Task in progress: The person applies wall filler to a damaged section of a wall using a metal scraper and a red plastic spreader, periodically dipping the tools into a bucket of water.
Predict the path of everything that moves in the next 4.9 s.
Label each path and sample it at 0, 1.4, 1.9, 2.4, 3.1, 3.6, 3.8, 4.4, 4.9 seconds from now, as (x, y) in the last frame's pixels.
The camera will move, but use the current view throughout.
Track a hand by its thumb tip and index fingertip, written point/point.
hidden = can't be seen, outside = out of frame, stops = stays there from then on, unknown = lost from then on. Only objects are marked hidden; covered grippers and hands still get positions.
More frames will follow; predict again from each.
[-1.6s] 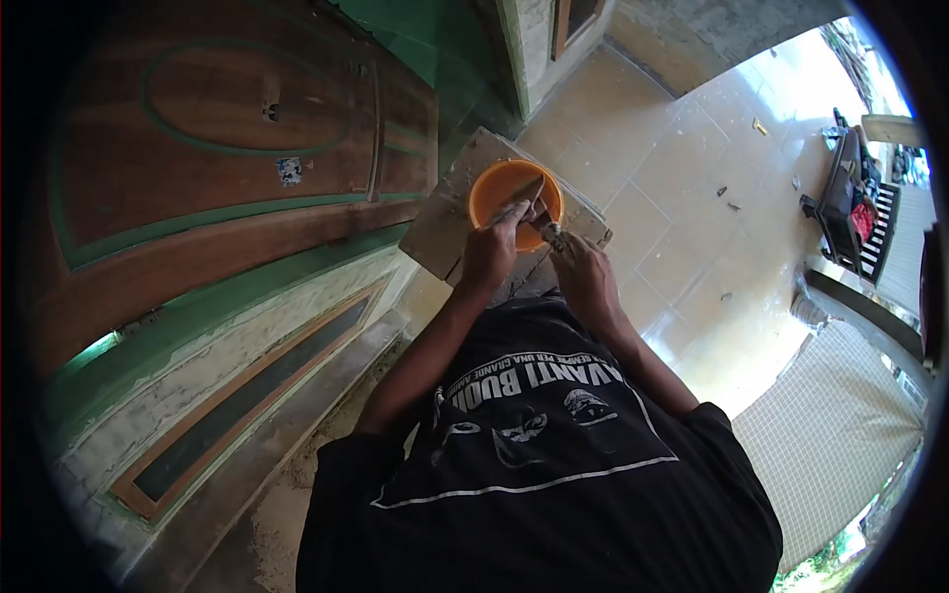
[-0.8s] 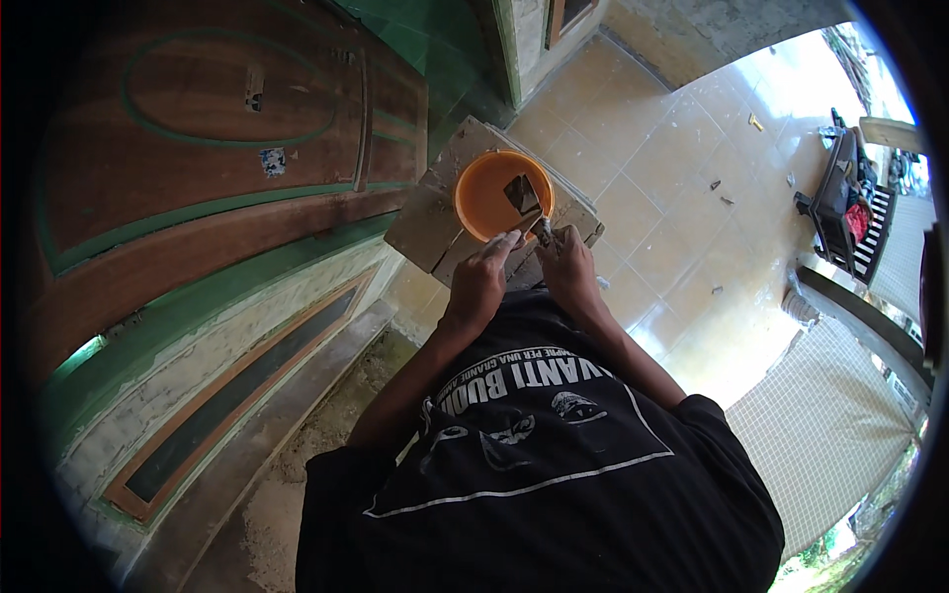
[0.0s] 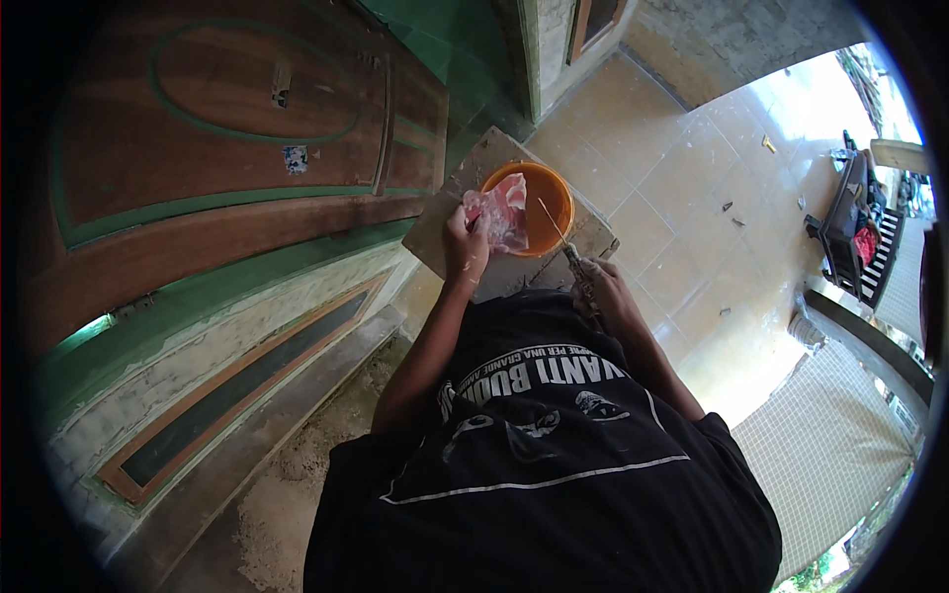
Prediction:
red plastic spreader: (500, 213) (497, 222) (462, 241) (389, 244) (360, 242) (376, 251) (380, 251) (393, 248) (444, 238)
metal scraper: (560, 233) (517, 260) (542, 208) (537, 223) (541, 206) (569, 204) (565, 218) (565, 223) (560, 227)
left hand: (485, 213)/(480, 210) (488, 247)/(488, 240) (457, 259)/(462, 265) (394, 258)/(400, 255) (365, 255)/(370, 249) (377, 262)/(383, 260) (380, 262)/(387, 262) (393, 262)/(399, 261) (425, 250)/(425, 242)
right hand: (584, 259)/(580, 277) (546, 292)/(550, 315) (556, 241)/(566, 232) (542, 226)/(540, 223) (534, 202)/(548, 197) (602, 222)/(599, 228) (592, 244)/(587, 243) (588, 251)/(593, 248) (574, 264)/(574, 268)

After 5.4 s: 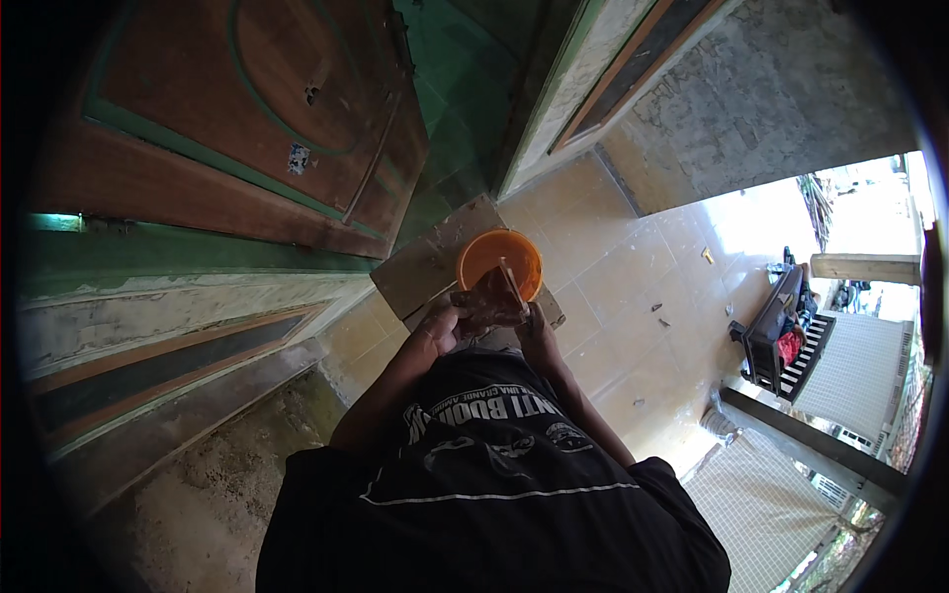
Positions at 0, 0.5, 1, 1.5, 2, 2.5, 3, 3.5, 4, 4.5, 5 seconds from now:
red plastic spreader: (492, 301) (483, 301) (479, 290) (480, 306) (465, 305) (457, 254) (485, 274) (465, 262) (465, 301) (460, 319) (426, 262)
metal scraper: (513, 285) (528, 311) (548, 331) (529, 297) (528, 324) (527, 297) (524, 289) (524, 290) (531, 273) (526, 304) (505, 293)
left hand: (473, 307)/(478, 293) (471, 295)/(470, 279) (462, 285)/(461, 270) (462, 298)/(472, 281) (442, 297)/(452, 277) (440, 277)/(429, 250) (460, 300)/(467, 279) (441, 296)/(460, 279) (432, 303)/(437, 284) (430, 312)/(437, 294) (410, 288)/(398, 266)
right hand: (518, 324)/(525, 305) (558, 324)/(551, 312) (570, 334)/(569, 319) (559, 316)/(549, 334) (562, 333)/(556, 348) (559, 321)/(552, 339) (555, 313)/(548, 332) (561, 318)/(555, 336) (537, 315)/(546, 304) (567, 324)/(568, 314) (553, 332)/(542, 338)

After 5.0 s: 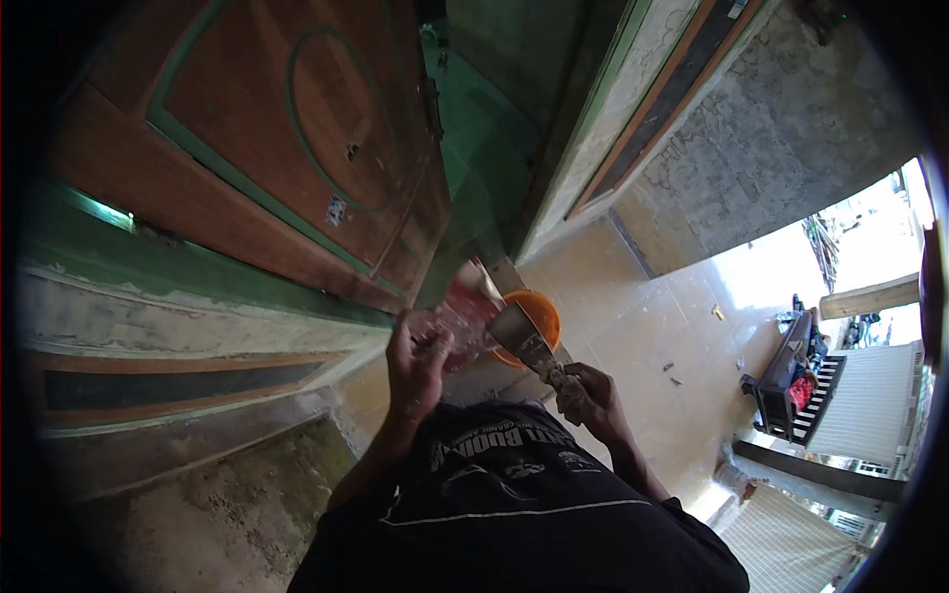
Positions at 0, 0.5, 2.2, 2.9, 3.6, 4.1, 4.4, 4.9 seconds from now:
red plastic spreader: (461, 313) (497, 339) (184, 27) hidden hidden hidden hidden hidden
metal scraper: (528, 344) (519, 295) (586, 296) (570, 286) (593, 288) (609, 290) (600, 292) (610, 297)
left hand: (446, 335)/(436, 315) (474, 351)/(473, 342) (109, 60)/(132, 26) unknown
right hand: (570, 377)/(560, 385) (555, 337)/(543, 336) (570, 322)/(576, 313) (555, 320)/(558, 316) (565, 326)/(568, 323) (580, 331)/(586, 324) (579, 334)/(585, 328) (565, 345)/(572, 337)

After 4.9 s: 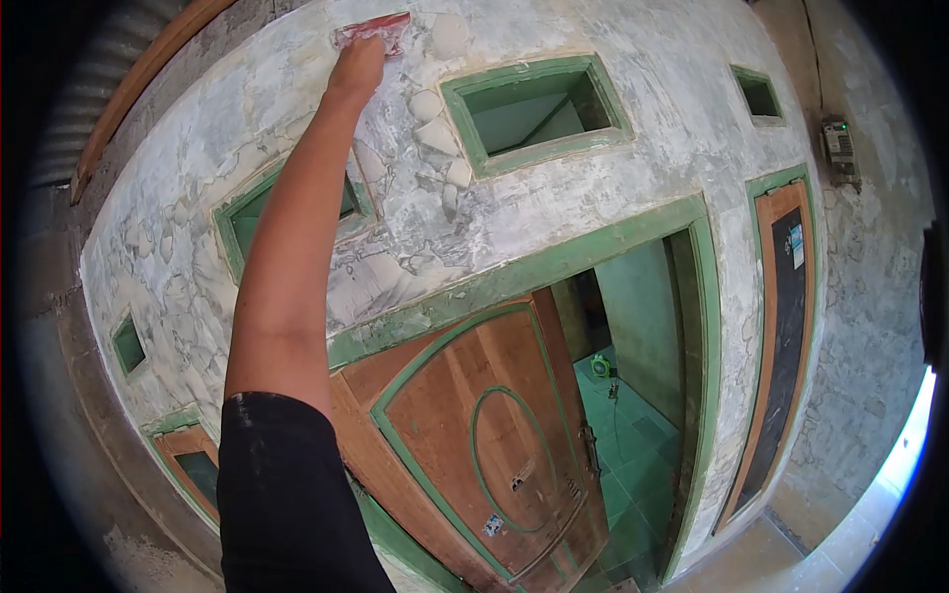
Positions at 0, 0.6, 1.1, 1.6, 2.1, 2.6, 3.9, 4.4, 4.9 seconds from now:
red plastic spreader: (374, 33) (418, 196) (566, 495) (501, 576) outside outside outside outside outside
metal scraper: outside outside (668, 556) outside outside outside outside outside outside
left hand: (367, 54)/(369, 57) (379, 211)/(386, 178) (532, 509)/(533, 497) (486, 583)/(486, 575) outside outside outside outside unknown
right hand: outside outside (672, 589)/outside outside outside outside outside outside outside

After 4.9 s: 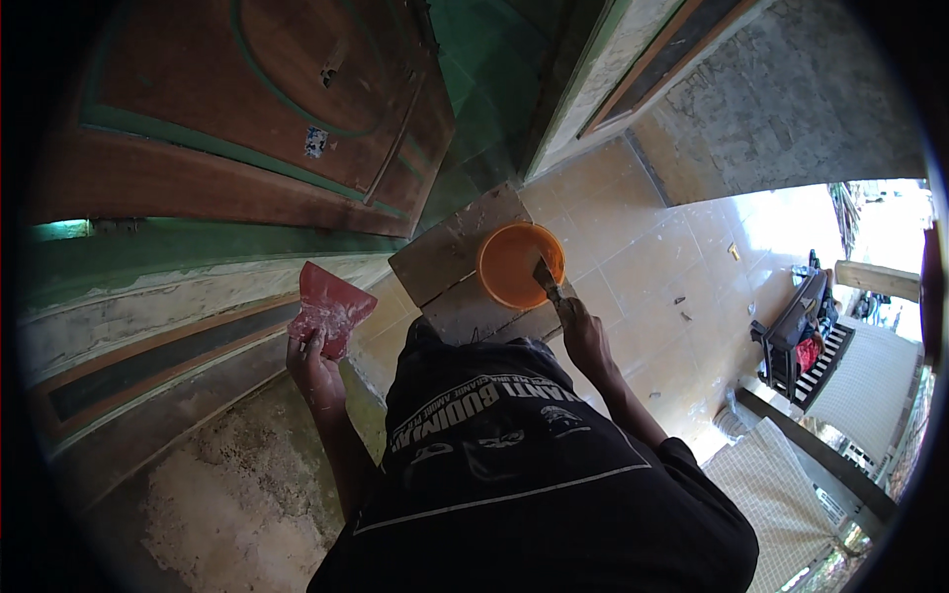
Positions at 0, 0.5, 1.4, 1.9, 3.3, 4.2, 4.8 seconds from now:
red plastic spreader: (337, 297) (350, 283) (456, 302) (500, 286) (491, 299) (466, 287) (478, 247)
metal scraper: (550, 286) (550, 283) (535, 289) (532, 296) (543, 314) (535, 297) (543, 267)
right hand: (563, 312)/(567, 304) (562, 321)/(570, 309) (558, 317)/(569, 294) (564, 310)/(564, 297) (577, 320)/(566, 337) (580, 316)/(583, 298) (576, 319)/(588, 293)

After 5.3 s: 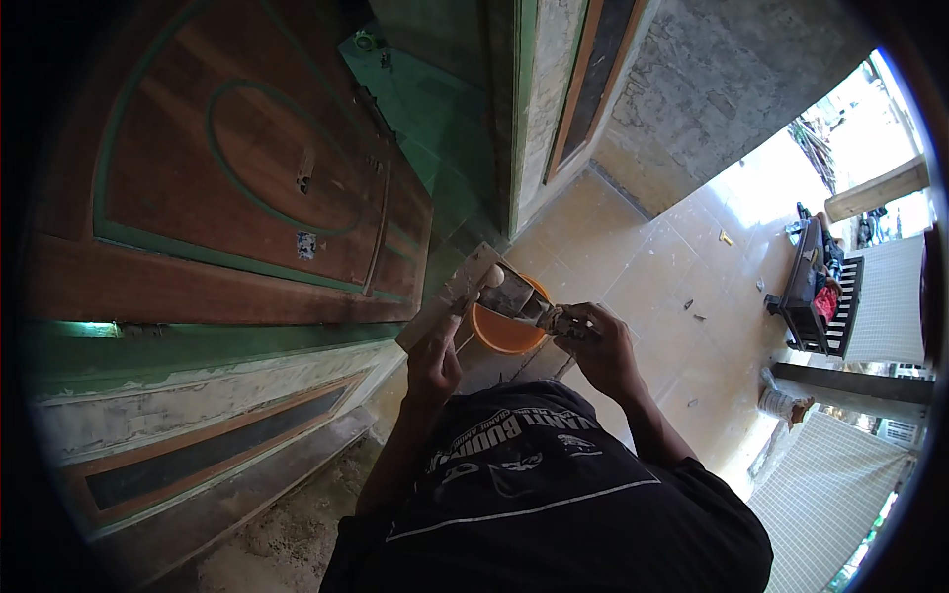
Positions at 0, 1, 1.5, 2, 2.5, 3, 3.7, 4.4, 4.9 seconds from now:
red plastic spreader: (469, 294) (483, 365) (450, 313) (486, 314) (492, 351) (486, 377) (428, 331) (500, 355) (510, 389)
metal scraper: (519, 301) (551, 328) (540, 334) (538, 313) (532, 300) (496, 342) (534, 317) (572, 283) (581, 313)
left hand: (451, 337)/(453, 316) (451, 366)/(460, 340) (430, 340)/(413, 312) (459, 348)/(454, 323) (460, 347)/(467, 322) (445, 346)/(463, 317) (394, 333)/(403, 307) (461, 362)/(468, 329) (464, 390)/(478, 352)
right hand: (560, 340)/(566, 314) (592, 314)/(597, 313) (580, 352)/(581, 371) (583, 332)/(576, 361) (565, 338)/(574, 318) (547, 337)/(551, 326) (572, 341)/(576, 327) (559, 329)/(525, 315) (566, 340)/(540, 318)

